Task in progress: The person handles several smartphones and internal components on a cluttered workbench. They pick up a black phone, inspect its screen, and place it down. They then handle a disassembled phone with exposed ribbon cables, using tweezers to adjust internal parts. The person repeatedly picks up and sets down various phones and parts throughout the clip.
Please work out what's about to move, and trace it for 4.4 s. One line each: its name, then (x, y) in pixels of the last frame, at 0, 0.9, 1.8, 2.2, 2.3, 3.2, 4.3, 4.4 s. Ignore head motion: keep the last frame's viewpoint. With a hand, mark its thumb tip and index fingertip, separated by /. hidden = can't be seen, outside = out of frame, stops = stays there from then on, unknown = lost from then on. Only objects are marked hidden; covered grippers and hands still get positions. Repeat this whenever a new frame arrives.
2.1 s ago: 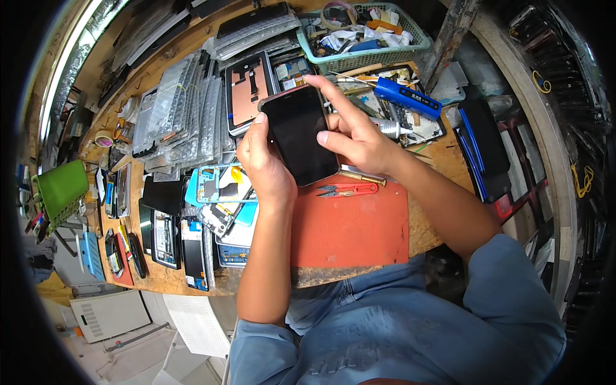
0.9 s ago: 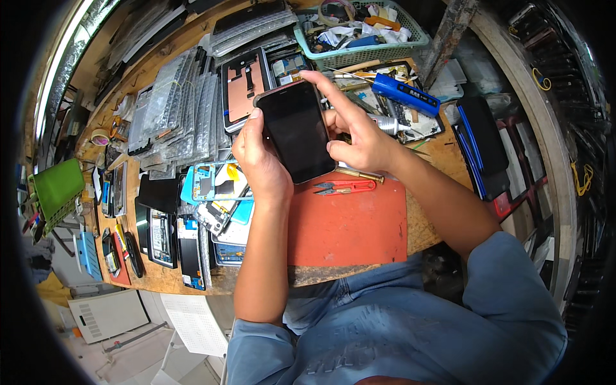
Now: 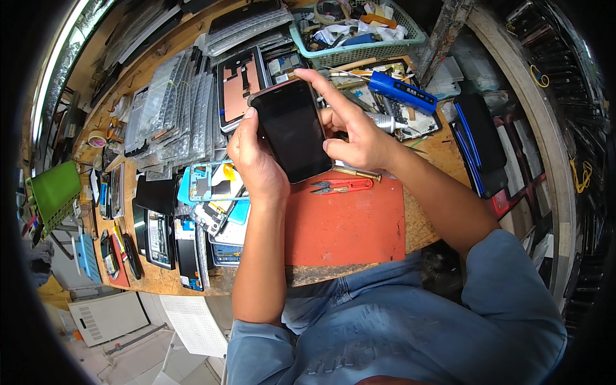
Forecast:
right hand: (332, 145)/(301, 71) (316, 136)/(302, 73) (315, 134)/(303, 73) (323, 145)/(303, 71) (325, 146)/(303, 71) (313, 148)/(303, 73) (321, 144)/(302, 72) (324, 144)/(301, 74)

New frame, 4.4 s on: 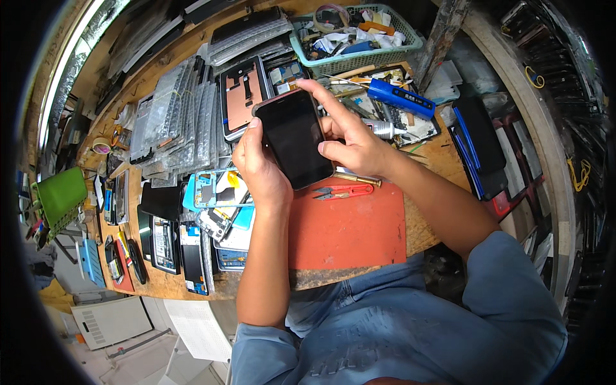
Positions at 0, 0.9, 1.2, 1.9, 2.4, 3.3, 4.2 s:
black smartphone: (294, 140) (294, 138) (294, 139) (296, 138) (274, 134) (281, 134) (274, 132)
left hand: (250, 119)/(271, 112) (248, 119)/(271, 112) (249, 118)/(272, 111) (254, 119)/(277, 113) (229, 118)/(247, 109) (237, 116)/(257, 109) (227, 117)/(248, 110)
right hand: (325, 151)/(302, 83) (325, 149)/(299, 84) (317, 143)/(301, 85) (302, 161)/(306, 80) (317, 170)/(297, 113) (313, 134)/(306, 127) (311, 168)/(294, 129)

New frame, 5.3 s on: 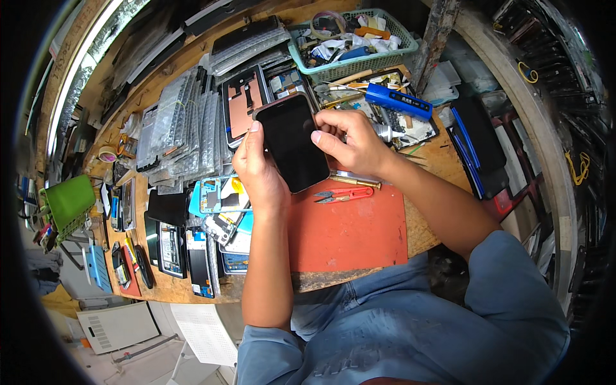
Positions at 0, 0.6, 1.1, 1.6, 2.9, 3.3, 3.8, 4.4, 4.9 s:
black smartphone: (293, 142) (278, 143) (277, 143) (277, 142) (304, 147) (273, 140) (310, 114) (326, 39) (315, 57)
left hand: (252, 124)/(273, 121) (234, 126)/(254, 121) (232, 125)/(252, 119) (235, 125)/(253, 120) (261, 129)/(283, 122) (229, 128)/(251, 117) (273, 121)/(284, 113) (362, 150)/(360, 146) (316, 175)/(312, 176)
right hand: (313, 141)/(323, 140) (310, 176)/(298, 133) (325, 168)/(297, 123) (321, 169)/(298, 126) (306, 157)/(308, 120) (308, 162)/(295, 121) (317, 147)/(325, 85) (328, 56)/(345, 39) (275, 191)/(262, 153)

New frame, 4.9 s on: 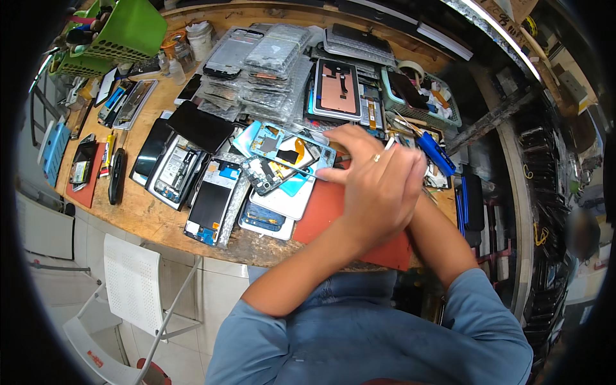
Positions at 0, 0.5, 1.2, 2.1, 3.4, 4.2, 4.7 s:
light blue phone midframe: (293, 151) (333, 143) (314, 147) (294, 151) stops
disassembled phone with orange ribbon cable: (280, 165) (292, 158) (328, 241) (349, 242) stops
left hand: (420, 166)/(415, 166) (281, 176)/(276, 147) (297, 259)/(323, 216) (224, 255)/(225, 249) (237, 225)/(234, 218) (206, 229)/(181, 201) (214, 225)/(177, 202)
right hand: (327, 169)/(333, 133) (359, 167)/(364, 135) (328, 169)/(336, 142) (388, 254)/(391, 252) (387, 260)/(388, 254) (390, 252)/(387, 245) (393, 247)/(388, 239)

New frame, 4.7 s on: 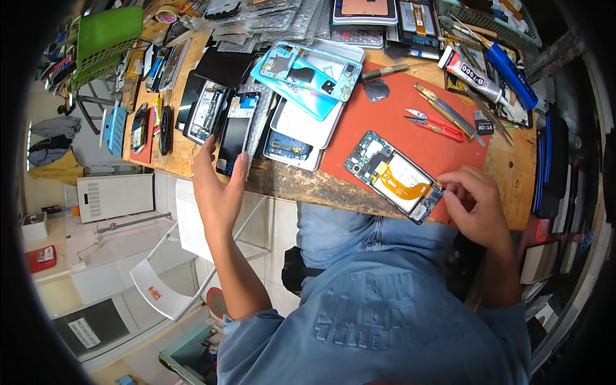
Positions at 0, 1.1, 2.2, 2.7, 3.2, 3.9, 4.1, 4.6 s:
disassembled phone with orange ribbon cable: (394, 177) (410, 201) stops
black phone display panel: (236, 135) (405, 128) (386, 110) (386, 111) (388, 116) (384, 117) stops
left hand: (246, 156)/(212, 139) (384, 168)/(393, 155) (383, 150)/(384, 132) (388, 164)/(385, 149) (386, 165)/(383, 152) (383, 164)/(381, 153) (382, 164)/(381, 152) (386, 168)/(384, 157)
right hand: (450, 194)/(445, 183) (424, 133)/(418, 115) (423, 163)/(414, 147) (423, 177)/(416, 148) (416, 181)/(416, 151) (411, 183)/(411, 158) (410, 186)/(411, 159) (416, 184)/(414, 165)

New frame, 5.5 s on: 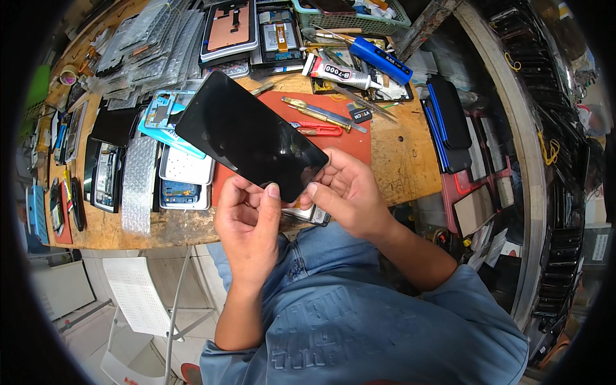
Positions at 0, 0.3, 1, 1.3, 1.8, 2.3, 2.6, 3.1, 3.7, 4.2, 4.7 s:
disassembled phone with orange ribbon cable: (297, 210) (297, 210) (290, 189) (288, 191) stops
black phone display panel: (251, 137) (251, 138) (302, 145) (293, 151) (290, 156) (292, 155) (291, 158) stops
left hand: (275, 184)/(267, 181) (272, 184)/(265, 176) (298, 206)/(298, 195) (309, 214)/(312, 197) (312, 213)/(319, 195) (308, 211)/(317, 192) (306, 215)/(316, 195) (307, 213)/(314, 196) (307, 218)/(307, 202) (309, 215)/(312, 199) (309, 217)/(313, 200)
right hand: (307, 189)/(301, 171) (306, 190)/(298, 170) (322, 142)/(313, 129) (311, 147)/(302, 132) (317, 150)/(309, 129) (341, 191)/(335, 156) (341, 194)/(336, 160) (340, 194)/(338, 164) (340, 193)/(345, 171) (341, 195)/(339, 166) (348, 202)/(341, 173)

